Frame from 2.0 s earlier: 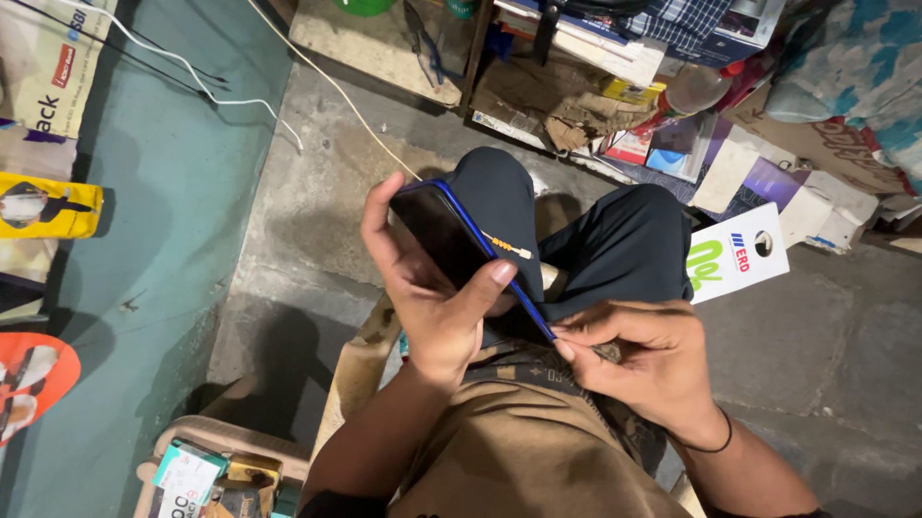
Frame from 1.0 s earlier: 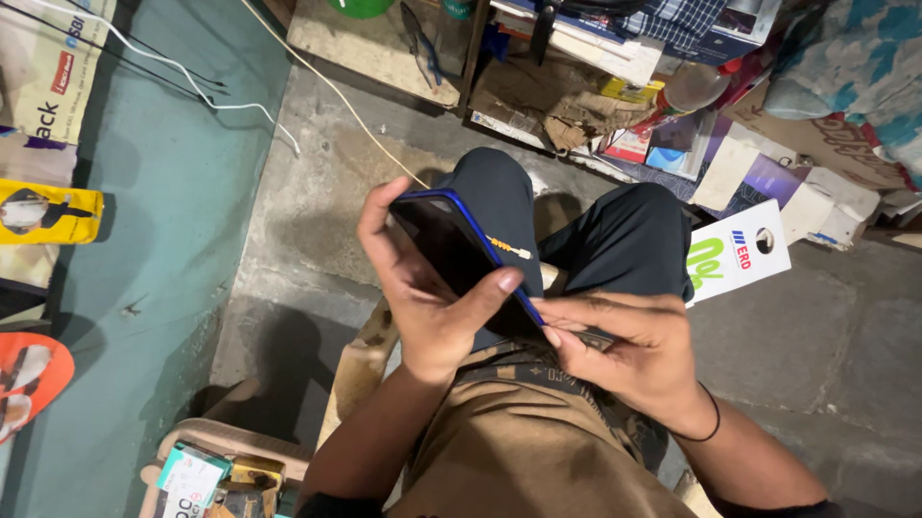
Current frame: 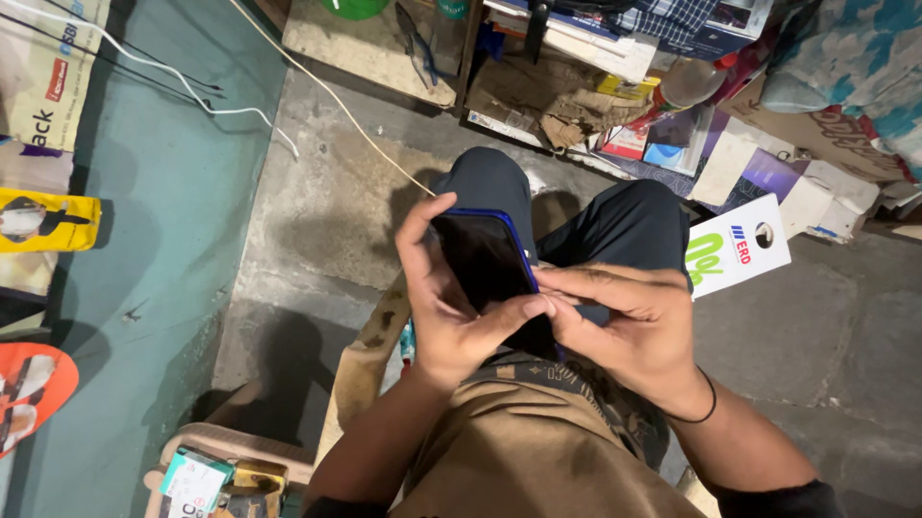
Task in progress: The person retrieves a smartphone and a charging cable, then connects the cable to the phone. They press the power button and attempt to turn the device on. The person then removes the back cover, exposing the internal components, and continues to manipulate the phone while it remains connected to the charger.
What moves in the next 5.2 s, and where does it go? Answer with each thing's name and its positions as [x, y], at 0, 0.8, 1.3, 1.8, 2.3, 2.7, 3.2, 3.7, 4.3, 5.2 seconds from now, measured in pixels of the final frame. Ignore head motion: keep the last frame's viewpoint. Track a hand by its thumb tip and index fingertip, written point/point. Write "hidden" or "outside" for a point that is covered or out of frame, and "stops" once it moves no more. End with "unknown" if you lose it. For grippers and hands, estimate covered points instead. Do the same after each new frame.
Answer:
smartphone with exposed battery: [496, 279] [509, 290] [489, 285] [494, 309] [510, 289] [498, 274] [505, 274] [508, 276] [523, 273] [529, 278]
blue phone back frame: [519, 276] [530, 287] [486, 285] [494, 309] [510, 289] [498, 274] [505, 274] [508, 276] [523, 273] [528, 277]
left hand: [540, 302]/[445, 195] [544, 316]/[472, 197] [463, 251]/[527, 222] [491, 219]/[540, 248] [425, 221]/[552, 221] [413, 321]/[523, 214] [405, 297]/[547, 231] [411, 274]/[560, 245] [431, 263]/[565, 232] [441, 261]/[567, 244]
right hand: [552, 305]/[545, 270] [545, 273]/[547, 261] [539, 322]/[536, 227] [563, 299]/[494, 240] [592, 328]/[561, 223] [532, 343]/[577, 254] [527, 354]/[592, 275] [565, 331]/[591, 294] [568, 326]/[594, 302] [581, 323]/[610, 286]

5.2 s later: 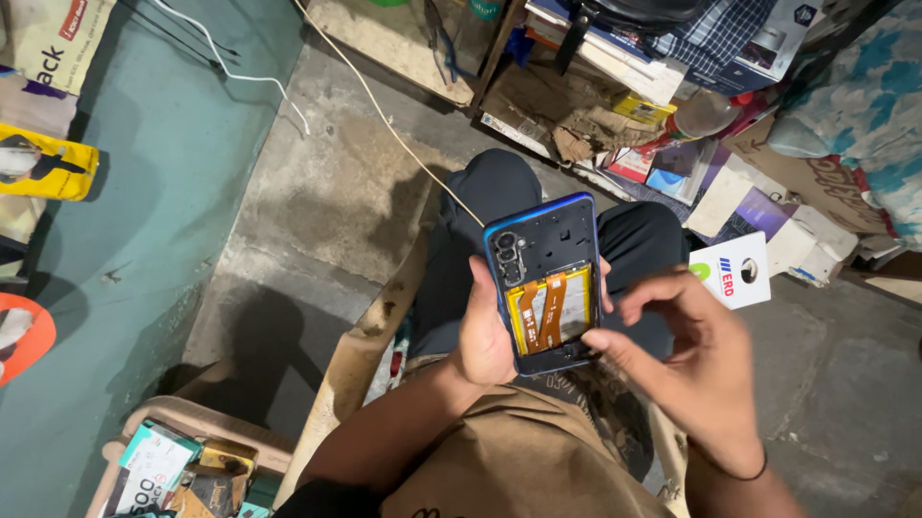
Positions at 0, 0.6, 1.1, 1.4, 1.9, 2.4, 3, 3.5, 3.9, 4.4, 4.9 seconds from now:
smartphone with exposed battery: [546, 286] [573, 315] [565, 315] [555, 310] [545, 311] [540, 308] [544, 312] [553, 313] [568, 314] [574, 317] [577, 318]
blue phone back frame: [546, 285] [573, 311] [566, 310] [556, 306] [546, 307] [541, 304] [545, 308] [553, 308] [569, 311] [574, 314] [578, 315]
left hand: [462, 260]/[586, 257] [500, 278]/[600, 296] [488, 282]/[594, 293] [473, 285]/[592, 284] [467, 299]/[580, 280] [462, 297]/[568, 280] [465, 296]/[571, 275] [483, 283]/[583, 281] [499, 267]/[600, 276] [503, 264]/[606, 280] [505, 256]/[616, 282]
right hand: [593, 336]/[626, 302] [604, 295]/[629, 220] [604, 290]/[644, 229] [605, 279]/[631, 239] [596, 277]/[609, 250] [584, 274]/[598, 231] [587, 278]/[613, 228] [610, 271]/[598, 223] [611, 269]/[593, 209] [618, 279]/[590, 218] [631, 268]/[593, 210]

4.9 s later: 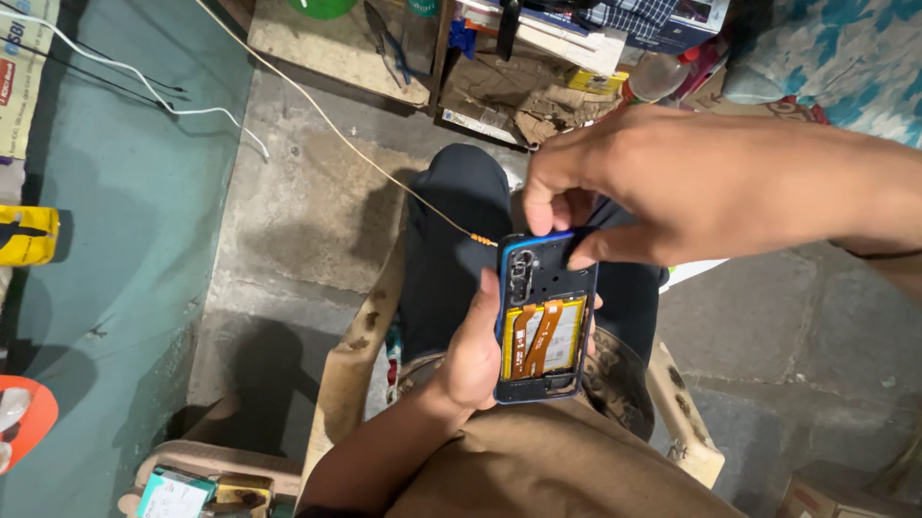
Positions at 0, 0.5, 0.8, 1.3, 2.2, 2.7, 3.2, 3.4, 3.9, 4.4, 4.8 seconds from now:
smartphone with exposed battery: [545, 318] [540, 313] [543, 312] [541, 310] [521, 301] [529, 321] [522, 333] [513, 327] [506, 310] [503, 284] [502, 269]
blue phone back frame: [545, 315] [540, 309] [543, 308] [542, 307] [522, 296] [528, 315] [523, 327] [513, 324] [506, 310] [503, 284] [502, 269]
left hand: [475, 270]/[579, 278] [462, 266]/[576, 274] [460, 262]/[580, 269] [456, 258]/[576, 256] [419, 276]/[558, 266] [442, 325]/[540, 282] [461, 345]/[545, 295] [452, 332]/[511, 285] [439, 289]/[535, 279] [431, 267]/[534, 252] [428, 260]/[530, 231]
right hand: [579, 269]/[539, 224] [596, 256]/[576, 200] [576, 256]/[576, 192] [573, 250]/[583, 194] [591, 242]/[614, 200] [589, 293]/[597, 239] [568, 301]/[569, 254] [550, 297]/[564, 261] [534, 268]/[536, 237] [527, 340]/[576, 280] [501, 352]/[559, 288]

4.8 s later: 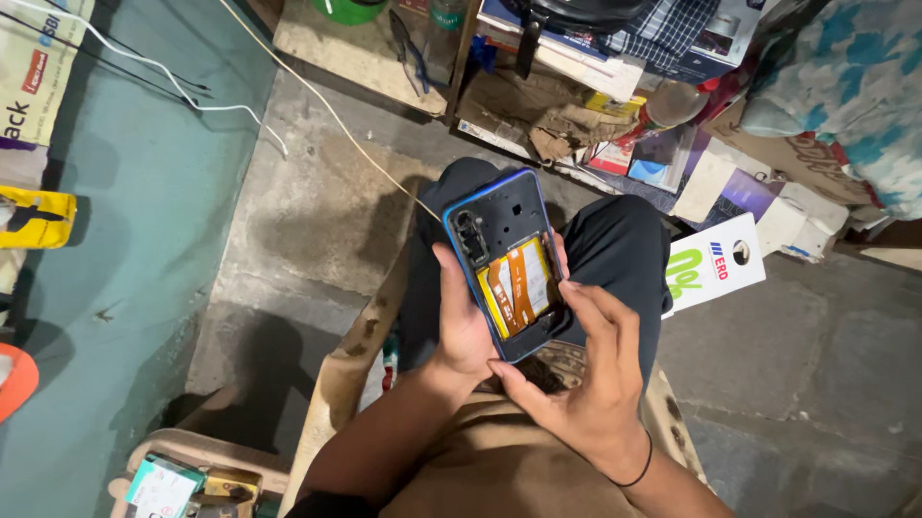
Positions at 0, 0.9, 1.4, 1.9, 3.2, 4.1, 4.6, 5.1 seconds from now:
smartphone with exposed battery: [509, 266] [513, 257] [508, 256] [514, 251] [477, 233] [467, 216] [472, 226] [474, 233]
blue phone back frame: [509, 266] [512, 254] [516, 260] [625, 242] [603, 206] hidden hidden hidden
left hand: [428, 250]/[543, 227] [427, 245]/[541, 215] [424, 237]/[549, 212] [418, 227]/[565, 227] [390, 192]/[530, 203] [380, 163]/[525, 187] [388, 174]/[528, 197] [390, 176]/[533, 202]
right hand: [501, 359]/[572, 290] [513, 357]/[609, 310] [518, 372]/[624, 323] [663, 376]/[652, 281] [681, 284]/[589, 257] outside unknown

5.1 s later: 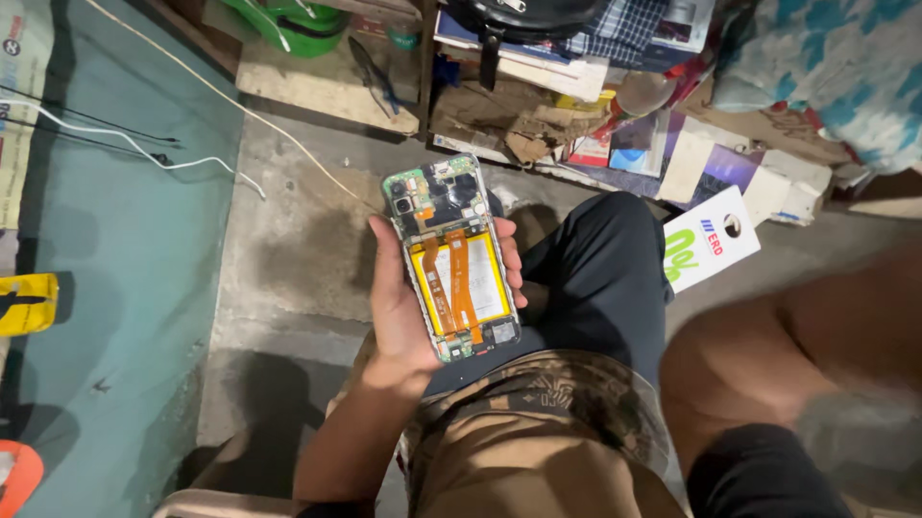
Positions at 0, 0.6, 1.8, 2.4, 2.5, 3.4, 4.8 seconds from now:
smartphone with exposed battery: [452, 259] [465, 271] [486, 269] [505, 275] [507, 277] [524, 281] [560, 264]
left hand: [365, 216]/[504, 222] [381, 226]/[521, 239] [400, 216]/[543, 244] [421, 227]/[550, 257] [428, 232]/[551, 253] [449, 245]/[555, 250] [523, 256]/[523, 258]
right hand: [893, 131]/outside outside/[890, 431] outside/[763, 445] [562, 306]/[575, 258] [554, 309]/[561, 261] [542, 308]/[540, 269] [557, 279]/[544, 259]

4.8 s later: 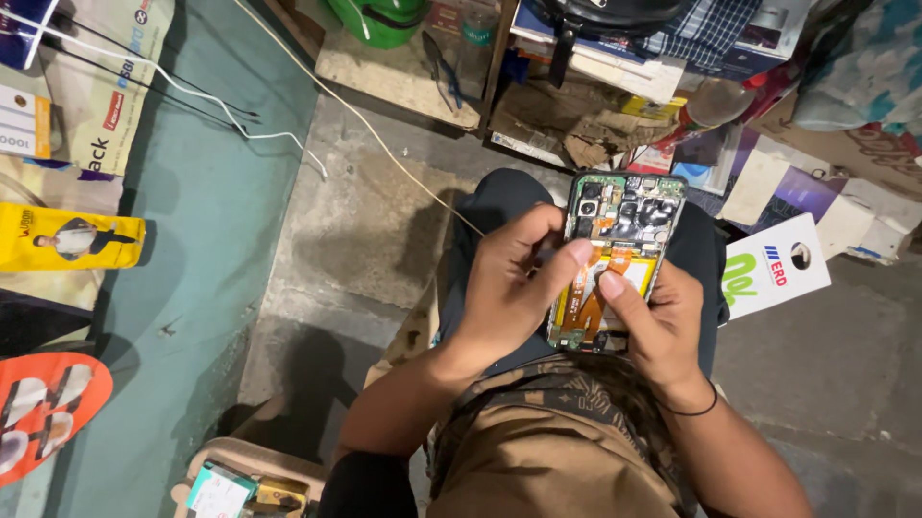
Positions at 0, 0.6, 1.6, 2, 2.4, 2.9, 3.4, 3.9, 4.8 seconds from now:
smartphone with exposed battery: [615, 263] [610, 274] [602, 265] [619, 255] [628, 253] [629, 251] [628, 250] [634, 251] [627, 258]
left hand: [579, 249]/[578, 252] [580, 259]/[557, 269] [585, 243]/[558, 258] [591, 299]/[597, 228] [584, 332]/[594, 221] [589, 342]/[600, 218] [585, 339]/[606, 215] [587, 331]/[601, 223] [583, 341]/[593, 228]
right hand: [610, 279]/[598, 259] [609, 293]/[595, 267] [607, 281]/[587, 258] [627, 270]/[604, 245] [633, 268]/[612, 240] [636, 269]/[616, 242] [632, 269]/[615, 239] [634, 271]/[616, 243] [643, 295]/[612, 262]

